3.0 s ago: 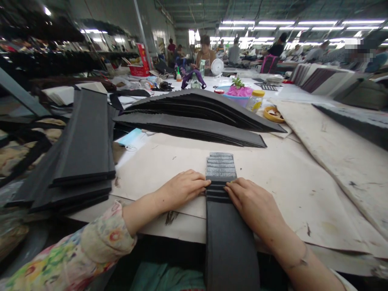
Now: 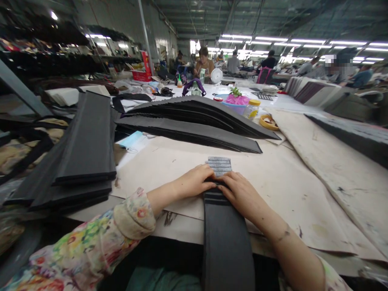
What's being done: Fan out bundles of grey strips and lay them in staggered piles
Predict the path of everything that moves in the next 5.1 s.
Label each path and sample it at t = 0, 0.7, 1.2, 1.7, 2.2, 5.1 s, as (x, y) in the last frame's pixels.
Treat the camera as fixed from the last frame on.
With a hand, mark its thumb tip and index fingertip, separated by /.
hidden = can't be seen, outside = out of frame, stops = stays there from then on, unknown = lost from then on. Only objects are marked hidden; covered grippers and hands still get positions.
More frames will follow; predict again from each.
bundle of dark grey strips: (219, 165) (219, 165) (219, 165) (219, 165) (219, 165) (217, 223)
left hand: (216, 186)/(216, 182) (207, 191)/(207, 178) (217, 213)/(205, 179) (216, 212)/(211, 187) (216, 212)/(211, 185) (235, 265)/(241, 234)
right hand: (219, 186)/(216, 181) (221, 184)/(219, 187) (221, 166)/(224, 179) (240, 170)/(228, 181) (242, 179)/(225, 184) unknown

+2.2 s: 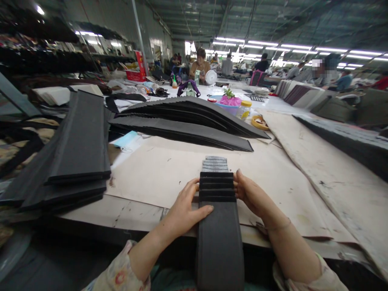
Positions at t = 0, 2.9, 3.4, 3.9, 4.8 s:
bundle of dark grey strips: (220, 230) hidden (192, 159) stops
bundle of dark grey strips: (215, 164) (210, 217) (211, 221) (220, 228) (224, 235)
left hand: (210, 207)/(205, 182) (226, 253)/(232, 225) (227, 255)/(234, 227) (235, 262)/(244, 240) (234, 265)/(242, 258)

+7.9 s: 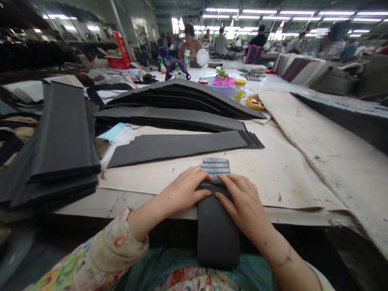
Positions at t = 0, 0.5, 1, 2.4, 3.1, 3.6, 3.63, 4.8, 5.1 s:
left hand: (209, 193)/(211, 185) (210, 194)/(208, 192) (205, 196)/(203, 187) (212, 174)/(208, 177) (221, 181)/(230, 169) (221, 179)/(227, 178) (221, 179)/(227, 179) (209, 189)/(212, 177) (210, 189)/(211, 182)
right hand: (219, 194)/(217, 178) (217, 195)/(211, 189) (222, 196)/(220, 187) (213, 200)/(208, 187) (216, 200)/(209, 191) (217, 199)/(210, 193) (217, 199)/(210, 193) (217, 189)/(217, 174) (214, 187)/(210, 179)

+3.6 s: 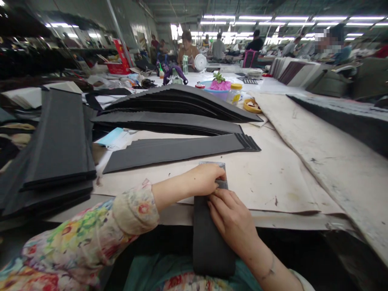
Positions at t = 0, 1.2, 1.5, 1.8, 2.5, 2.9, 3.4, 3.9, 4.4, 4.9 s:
left hand: (217, 184)/(223, 183) (205, 194)/(208, 181) (206, 193)/(207, 186) (202, 195)/(203, 190) (191, 174)/(197, 173) (197, 174)/(198, 176) (210, 168)/(212, 168) (216, 178)/(225, 172) (217, 179)/(221, 182) (217, 184)/(222, 184)
right hand: (212, 204)/(206, 198) (213, 194)/(213, 178) (210, 192)/(206, 183) (211, 194)/(207, 187) (211, 197)/(208, 186) (211, 197)/(208, 186) (211, 197)/(209, 186) (214, 195)/(210, 189) stops

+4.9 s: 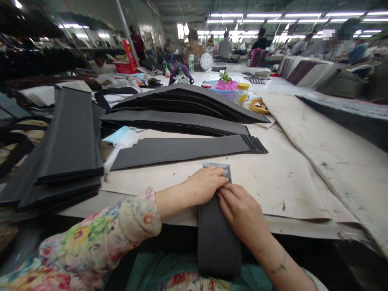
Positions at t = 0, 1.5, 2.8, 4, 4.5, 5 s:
left hand: (222, 186)/(227, 185) (198, 185)/(204, 183) (228, 169)/(234, 165) (219, 180)/(225, 181) (208, 180)/(211, 171) (209, 181)/(210, 175)
right hand: (221, 196)/(216, 192) (211, 189)/(209, 180) (218, 189)/(213, 185) (226, 184)/(225, 173) (219, 183)/(220, 174) (211, 182)/(208, 174)

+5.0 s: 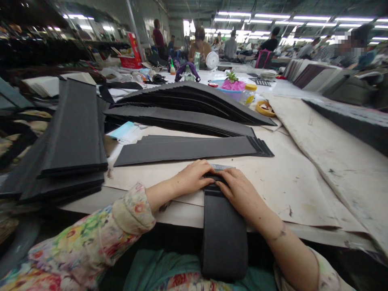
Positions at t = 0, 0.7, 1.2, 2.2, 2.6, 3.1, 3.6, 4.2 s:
left hand: (215, 182)/(216, 176) (204, 180)/(206, 179) (227, 172)/(228, 167) (230, 175)/(230, 177) (227, 176)/(231, 179) (223, 174)/(224, 171) (213, 174)/(217, 170) (213, 175)/(215, 175)
right hand: (217, 183)/(214, 175) (216, 187)/(216, 179) (216, 193)/(217, 181) (219, 192)/(217, 182) (231, 188)/(228, 176) (221, 179)/(223, 162) (220, 178)/(218, 170) (220, 179)/(218, 176)

